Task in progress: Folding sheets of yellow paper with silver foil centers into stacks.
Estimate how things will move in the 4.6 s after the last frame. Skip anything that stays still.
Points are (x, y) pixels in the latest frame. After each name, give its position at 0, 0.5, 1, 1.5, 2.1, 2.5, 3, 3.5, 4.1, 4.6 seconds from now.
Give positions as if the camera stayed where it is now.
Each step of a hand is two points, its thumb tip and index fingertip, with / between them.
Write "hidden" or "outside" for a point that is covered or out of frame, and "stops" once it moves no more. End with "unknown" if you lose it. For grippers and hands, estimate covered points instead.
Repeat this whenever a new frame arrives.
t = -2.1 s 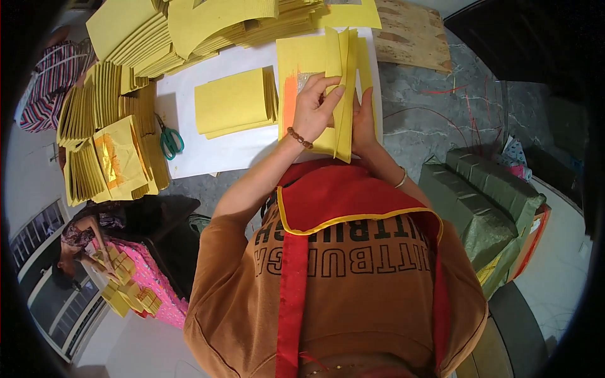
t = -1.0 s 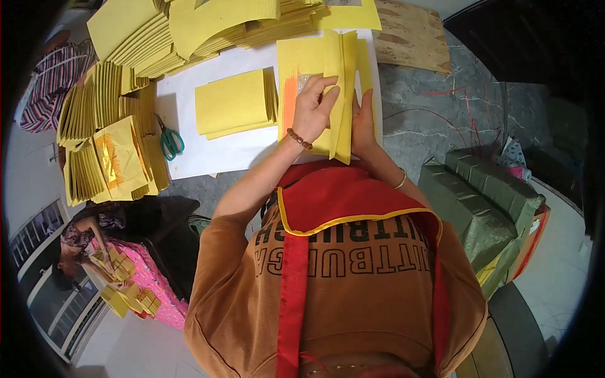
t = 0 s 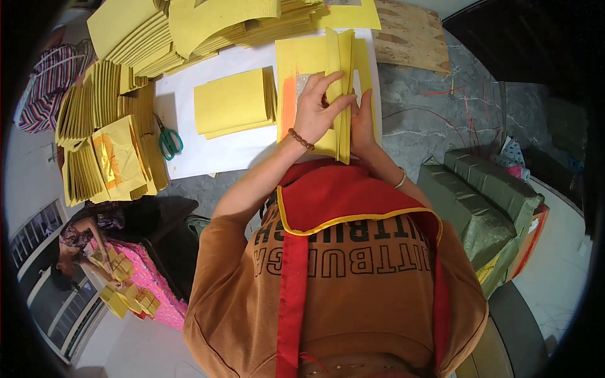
left hand: (351, 100)/(341, 76) (331, 89)/(335, 76) (348, 99)/(337, 76) (348, 100)/(337, 76) (335, 94)/(335, 74) (343, 96)/(335, 74) (330, 91)/(328, 75) (332, 94)/(331, 74) (343, 97)/(330, 72) (341, 95)/(331, 74)
right hand: (369, 89)/(334, 81) (369, 89)/(334, 79) (355, 93)/(332, 87) (353, 93)/(332, 87) (349, 94)/(328, 89) (346, 93)/(328, 90) (347, 95)/(328, 86) (349, 92)/(332, 79) (345, 99)/(338, 75) (345, 99)/(336, 76)

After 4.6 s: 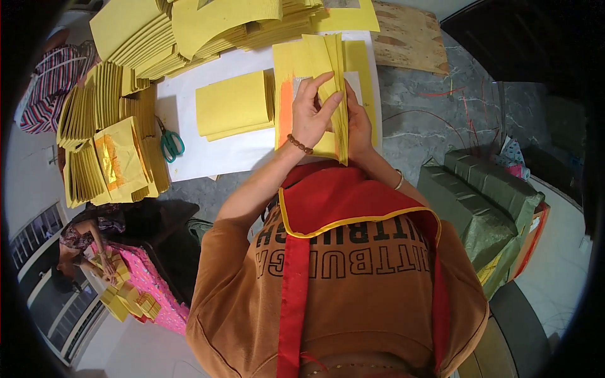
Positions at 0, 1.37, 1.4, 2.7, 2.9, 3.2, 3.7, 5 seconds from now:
bunch of yellow foil sheets with orange stripes: (316, 98) (319, 99) (319, 99) (338, 94) (340, 89) (388, 66) (336, 108) (334, 91)
left hand: (340, 97)/(331, 76) (310, 89)/(306, 86) (308, 88)/(305, 84) (309, 101)/(296, 71) (316, 106)/(302, 74) (299, 86)/(293, 54) (313, 135)/(322, 123) (304, 94)/(293, 77)
right hand: (345, 100)/(336, 78) (343, 98)/(343, 78) (344, 98)/(344, 78) (367, 99)/(362, 83) (364, 98)/(360, 84) (403, 77)/(397, 67) (384, 108)/(376, 98) (362, 100)/(380, 83)

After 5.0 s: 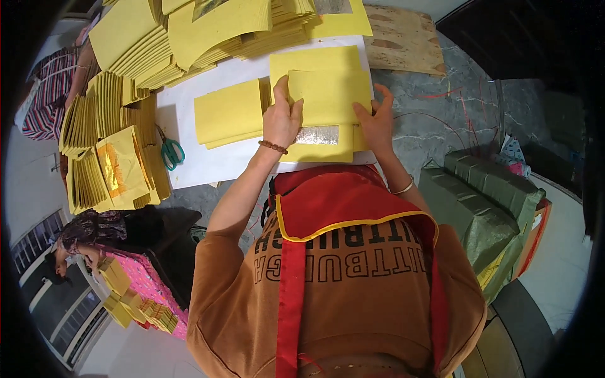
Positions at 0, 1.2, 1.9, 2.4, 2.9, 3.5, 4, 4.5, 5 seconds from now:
bunch of yellow foil sheets with orange stripes: (329, 97) (328, 99) (278, 101) (230, 120) (235, 111) (222, 95) (213, 96) (210, 86) (209, 91)
stack of folded yellow paper: (233, 113) (233, 113) (233, 113) (240, 119) (244, 112) (229, 97) (218, 99) (214, 89) (212, 95)
pile of flat yellow sheets with silver foil: (317, 132) (317, 132) (317, 132) (317, 132) (317, 132) (317, 132) (317, 132) (317, 132) (310, 109)
left hand: (300, 101)/(288, 84) (336, 128)/(349, 111) (288, 114)/(301, 88) (243, 139)/(243, 117) (226, 121)/(215, 114) (208, 105)/(203, 99) (222, 107)/(216, 90) (218, 98)/(215, 85) (284, 133)/(272, 109)
right hand: (357, 105)/(374, 88) (361, 111)/(367, 98) (392, 101)/(390, 92) (262, 122)/(264, 108) (255, 128)/(270, 106) (237, 113)/(253, 85) (238, 116)/(248, 87) (307, 97)/(308, 80) (378, 109)/(378, 98)

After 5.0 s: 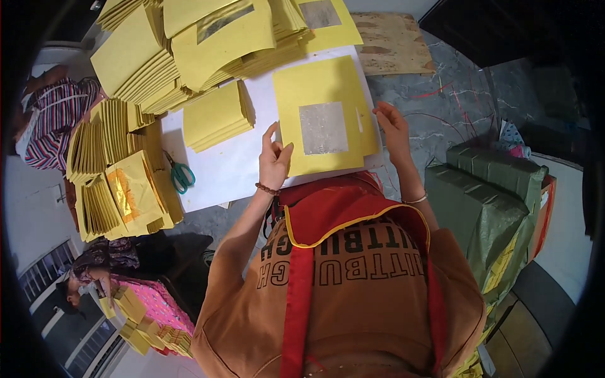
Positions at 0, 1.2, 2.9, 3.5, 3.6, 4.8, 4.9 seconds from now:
left hand: (292, 146)/(277, 124) (316, 142)/(305, 119) (315, 138)/(325, 132) (316, 173)/(336, 144) (316, 173)/(335, 143) (314, 162)/(320, 150) (314, 163)/(319, 150)
right hand: (379, 113)/(377, 103) (368, 117)/(368, 105) (364, 137)/(365, 113) (364, 138)/(364, 115) (364, 138)/(364, 115) (370, 138)/(369, 110) (370, 137)/(369, 110)

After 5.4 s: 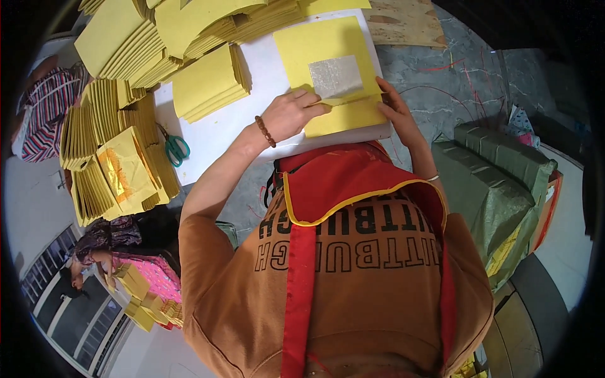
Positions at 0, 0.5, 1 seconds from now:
left hand: (309, 118)/(320, 112) (322, 136)/(331, 108) (316, 121)/(322, 110)
right hand: (378, 104)/(376, 79) (385, 109)/(382, 94) (389, 101)/(383, 92)

